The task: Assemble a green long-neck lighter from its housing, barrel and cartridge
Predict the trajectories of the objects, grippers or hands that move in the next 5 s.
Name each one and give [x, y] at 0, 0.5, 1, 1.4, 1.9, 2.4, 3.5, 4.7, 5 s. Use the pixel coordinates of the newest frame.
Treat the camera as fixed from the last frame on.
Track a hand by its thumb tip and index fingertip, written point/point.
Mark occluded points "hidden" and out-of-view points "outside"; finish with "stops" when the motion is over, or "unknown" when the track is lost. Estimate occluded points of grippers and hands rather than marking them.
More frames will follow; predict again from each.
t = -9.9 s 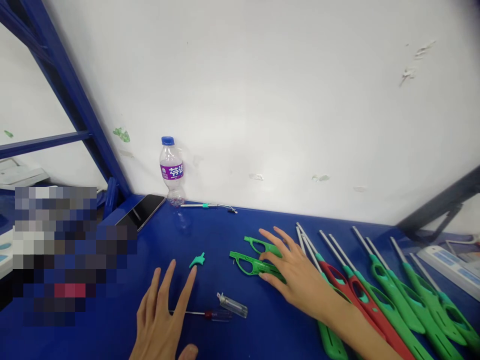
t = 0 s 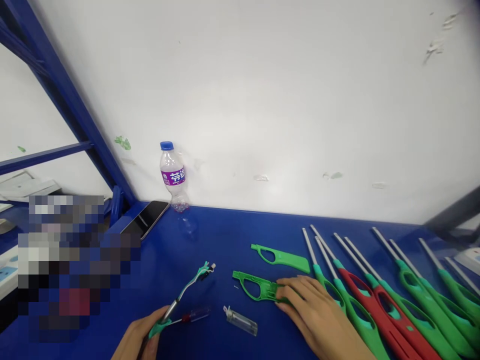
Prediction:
green lighter housing base half: [269, 290] [263, 324] outside outside outside outside outside outside outside

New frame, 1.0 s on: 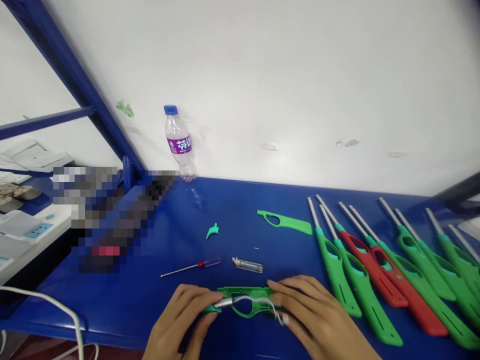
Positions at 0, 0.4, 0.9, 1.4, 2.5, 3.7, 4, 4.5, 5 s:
green lighter housing base half: [259, 300] [267, 311] [269, 311] [270, 313] [273, 311] [271, 307] stops
metal barrel with teal collar and wires: [209, 308] [202, 300] [202, 300] [202, 301] [203, 304] [204, 303] [206, 305] stops
left hand: [209, 311]/[221, 297] [209, 305]/[226, 298] [207, 307]/[223, 302] [216, 305]/[221, 313] [215, 305]/[228, 305] [218, 297]/[229, 301] [224, 302]/[230, 289] [221, 304]/[227, 300] [221, 305]/[231, 304]
right hand: [277, 313]/[268, 301] [289, 322]/[277, 309] [290, 324]/[277, 308] [289, 322]/[278, 311] [288, 324]/[280, 311] [242, 309]/[232, 297] [246, 309]/[232, 299] [249, 309]/[234, 300] [244, 308]/[232, 298]

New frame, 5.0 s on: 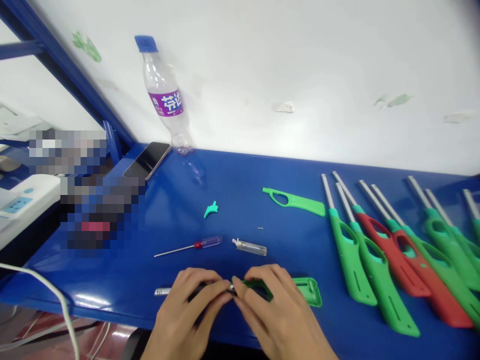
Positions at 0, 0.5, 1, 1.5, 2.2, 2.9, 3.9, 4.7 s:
metal barrel with teal collar and wires: [200, 290] [203, 287] [202, 287] [203, 288] [202, 288] [208, 287] stops
teal plastic trigger: [211, 209] [211, 209] [211, 209] [211, 209] [211, 209] [212, 208] [266, 296] [271, 300]
left hand: [219, 288]/[231, 287] [220, 289]/[232, 285] [219, 289]/[233, 286] [219, 287]/[233, 286] [220, 287]/[233, 284] [208, 223]/[208, 203] [234, 303]/[256, 288] [240, 302]/[264, 289]
right hand: [244, 290]/[231, 280] [282, 330]/[281, 301] [297, 321]/[285, 316] [293, 303]/[281, 300] [293, 297]/[278, 295] [291, 300]/[279, 294] [296, 299]/[283, 293] [296, 299]/[290, 295]

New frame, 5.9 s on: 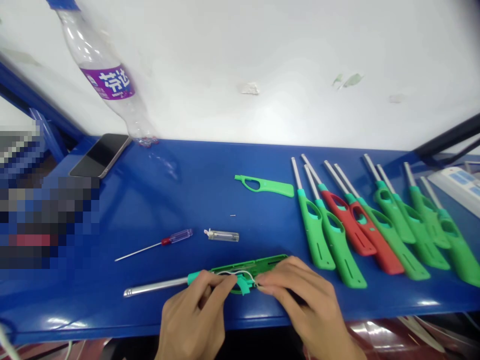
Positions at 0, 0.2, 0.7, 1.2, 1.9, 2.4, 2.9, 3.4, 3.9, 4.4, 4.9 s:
metal barrel with teal collar and wires: [180, 281] [179, 281] [178, 282] [179, 281] [182, 272] [183, 267] [184, 267] [184, 267] [184, 266] [181, 264] [181, 265]
teal plastic trigger: [244, 284] [243, 282] [242, 283] [243, 282] [245, 276] [244, 273] [245, 272] [244, 273] stops
left hand: [213, 284]/[236, 279] [212, 284]/[234, 277] [214, 284]/[235, 277] [213, 283]/[237, 277] [218, 280]/[235, 269] [218, 276]/[233, 268] [220, 272]/[230, 262] [220, 275]/[229, 265] [225, 277]/[232, 269] [231, 285]/[236, 269] [230, 282]/[234, 268]
right hand: [266, 282]/[258, 285] [275, 277]/[256, 270] [258, 263]/[244, 259] [261, 260]/[242, 255] [270, 277]/[260, 277] [267, 280]/[261, 278] [267, 281]/[260, 277] [266, 281]/[257, 276] [266, 283]/[258, 278] [266, 283]/[254, 278] [266, 280]/[258, 281]

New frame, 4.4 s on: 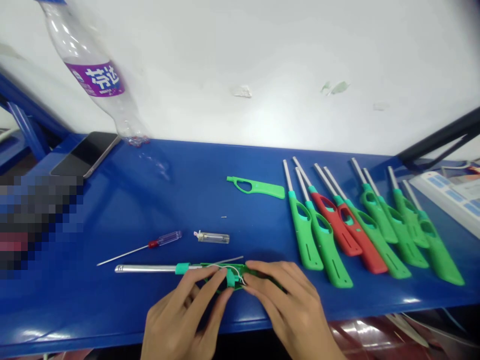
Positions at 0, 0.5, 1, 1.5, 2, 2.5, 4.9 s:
right hand: [255, 285]/[243, 280] [256, 283]/[247, 284] [264, 284]/[250, 294] [257, 286]/[247, 287] [253, 293]/[245, 286] [253, 292]/[245, 291] unknown

